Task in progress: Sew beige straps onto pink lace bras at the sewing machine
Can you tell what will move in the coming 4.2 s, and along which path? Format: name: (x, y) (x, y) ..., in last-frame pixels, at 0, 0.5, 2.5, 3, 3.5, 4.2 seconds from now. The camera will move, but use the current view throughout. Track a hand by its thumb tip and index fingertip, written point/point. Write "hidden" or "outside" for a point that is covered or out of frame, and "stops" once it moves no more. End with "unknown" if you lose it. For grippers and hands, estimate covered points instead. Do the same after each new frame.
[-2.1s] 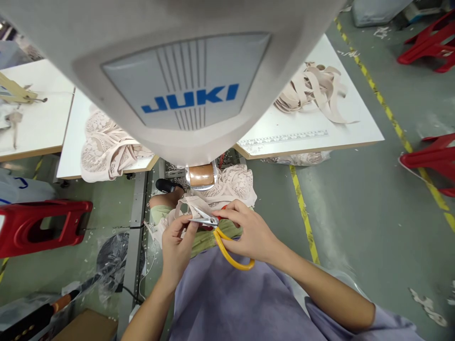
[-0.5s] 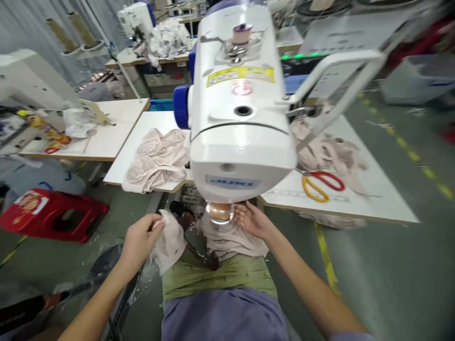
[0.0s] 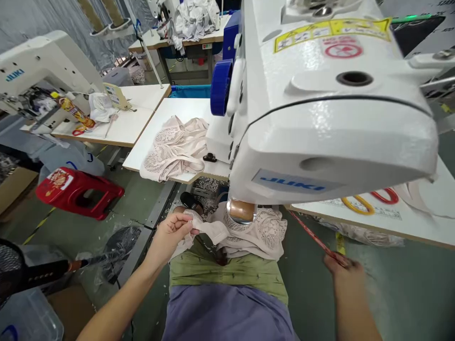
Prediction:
pale pink lace bra: (222, 233) (231, 239) (228, 255) (266, 275) (264, 276) (263, 277)
left hand: (194, 223)/(191, 222) (211, 226)/(207, 224) (278, 298)/(290, 314) (259, 252)/(257, 255) unknown

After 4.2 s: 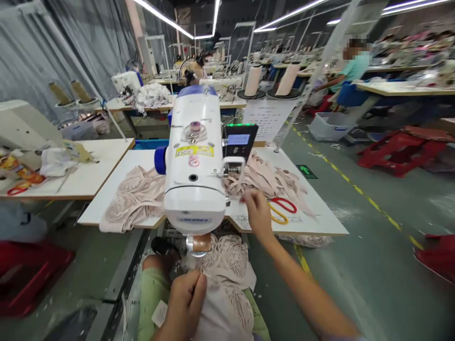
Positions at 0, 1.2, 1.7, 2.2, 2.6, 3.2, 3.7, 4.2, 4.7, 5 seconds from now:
black thread snips on a red cord: hidden (196, 282) (197, 280) hidden hidden hidden hidden (178, 271) (205, 281) (202, 281)
pale pink lace bra: (222, 308) (213, 277) (212, 282) (217, 277) (215, 270) (218, 271) (221, 269) (213, 284) (210, 296) (208, 299)
left hand: (203, 276)/(195, 299) (197, 249)/(196, 258) (197, 250)/(197, 261) (194, 250)/(196, 242) (191, 248)/(192, 240) (204, 248)/(204, 248) (203, 250)/(203, 248) (192, 261)/(196, 258) (199, 283)/(204, 283) (195, 290)/(202, 284)
right hand: (243, 195)/(240, 200) (205, 220)/(213, 224) unknown

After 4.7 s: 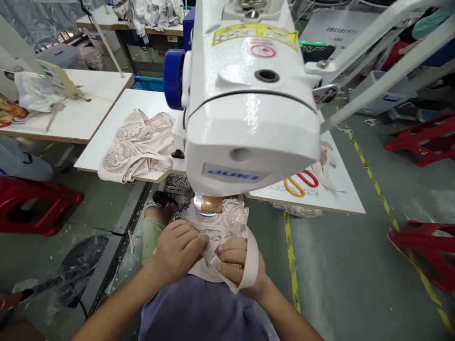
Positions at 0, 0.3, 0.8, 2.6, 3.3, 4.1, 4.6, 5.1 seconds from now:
black thread snips on a red cord: (211, 240) (209, 240) (194, 251) hidden hidden hidden hidden hidden
pale pink lace bra: (217, 256) (209, 260) (205, 268) (224, 235) (213, 237) stops
pale pink lace bra: (135, 150) (135, 150) (135, 150) (135, 150) (135, 150) outside hidden outside
left hand: (205, 241)/(209, 240) (201, 247)/(208, 242) (196, 254)/(201, 260) (180, 229)/(177, 211) (103, 163)/(96, 167) unknown
right hand: (219, 263)/(215, 269) (216, 266)/(212, 273) (211, 271)/(208, 282) (248, 238)/(252, 252) (215, 220)/(217, 216) unknown

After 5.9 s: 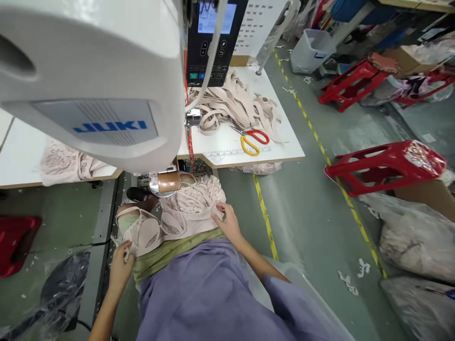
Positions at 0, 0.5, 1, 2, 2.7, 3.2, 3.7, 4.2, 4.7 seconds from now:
scissors with red and yellow handles: (251, 140) (251, 140) (251, 140) (251, 140) (246, 143) (248, 204) (195, 234) (191, 235) (190, 232)
pale pink lace bra: (169, 224) (177, 220) (169, 221) (168, 218) (173, 216) (169, 220) (170, 215) stops
left hand: (131, 254)/(132, 244) (185, 219)/(191, 210) (165, 215)/(165, 225) (158, 219)/(164, 224) (162, 216)/(168, 219) (160, 218)/(165, 217) (166, 221)/(169, 220) (166, 222)/(170, 221) (168, 223)/(172, 223)
right hand: (214, 215)/(214, 208) (198, 222)/(198, 224) (178, 215)/(176, 207) (238, 158)/(238, 151) (247, 145)/(249, 134) (249, 208)/(246, 189) (206, 253)/(189, 220) (200, 251)/(184, 219) (188, 240)/(180, 214)

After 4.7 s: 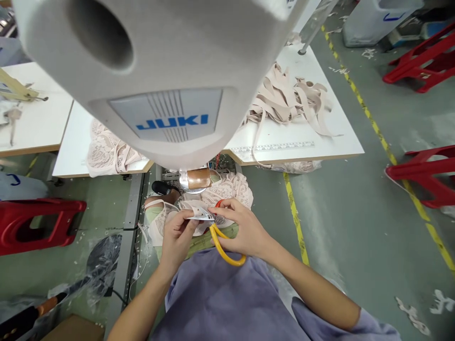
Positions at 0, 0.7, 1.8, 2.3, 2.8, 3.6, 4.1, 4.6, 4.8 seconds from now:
scissors with red and yellow handles: (220, 230) (223, 232) (279, 158) (294, 133) stops
pale pink lace bra: (199, 208) (199, 208) (199, 213) (186, 219) (185, 216) (196, 209) stops
left hand: (197, 219)/(200, 218) (198, 219)/(202, 220) (176, 229)/(177, 240) (155, 206)/(155, 205) (164, 210)/(163, 211) (177, 219)/(172, 215) (177, 217)/(173, 214) (178, 216)/(176, 213) (179, 217)/(178, 215)
right hand: (216, 237)/(208, 210) (215, 232)/(207, 212) (274, 161)/(278, 145) (221, 159)/(208, 172) unknown

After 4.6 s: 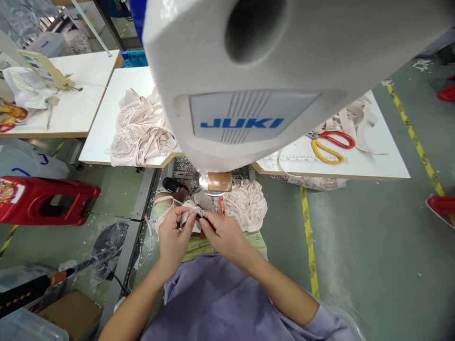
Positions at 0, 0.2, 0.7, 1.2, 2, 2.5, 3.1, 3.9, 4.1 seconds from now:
black thread snips on a red cord: (203, 219) (203, 218) (228, 212) (207, 224) (229, 215) (336, 214) (296, 218) (225, 225) (226, 229)
pale pink lace bra: (212, 210) (211, 210) (208, 211) (208, 212) (205, 216) (211, 218) (280, 271) (248, 252) (249, 254)
left hand: (192, 214)/(190, 211) (193, 215)/(191, 214) (195, 218)/(191, 219) (197, 222)/(196, 219) (196, 221)/(192, 221) (195, 218)/(194, 222) (288, 236)/(296, 230) (222, 232)/(226, 240) (221, 237)/(230, 240)
right hand: (201, 219)/(201, 228) (201, 218)/(201, 229) (219, 211)/(218, 213) (204, 221)/(205, 225) (222, 218)/(226, 219) (315, 205)/(320, 209) (305, 250)/(290, 256) (251, 251)/(243, 250) unknown

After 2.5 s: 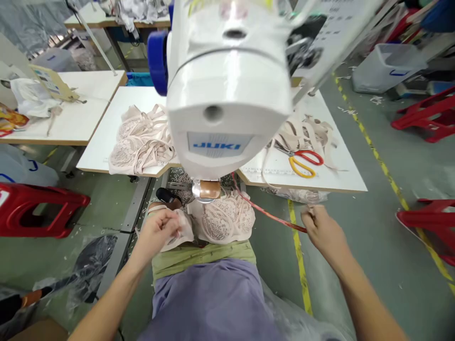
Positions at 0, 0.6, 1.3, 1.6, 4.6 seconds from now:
black thread snips on a red cord: (310, 221) (276, 223) (215, 226) (215, 229) hidden
pale pink lace bra: (203, 222) (258, 262) (234, 250) (234, 250) (230, 221)
left hand: (188, 222)/(187, 226) (263, 230)/(269, 226) (212, 231)/(215, 239) (211, 236)/(219, 238) (207, 194)/(209, 191)
right hand: (294, 212)/(298, 216) (277, 243)/(269, 254) (236, 249)/(230, 249) unknown

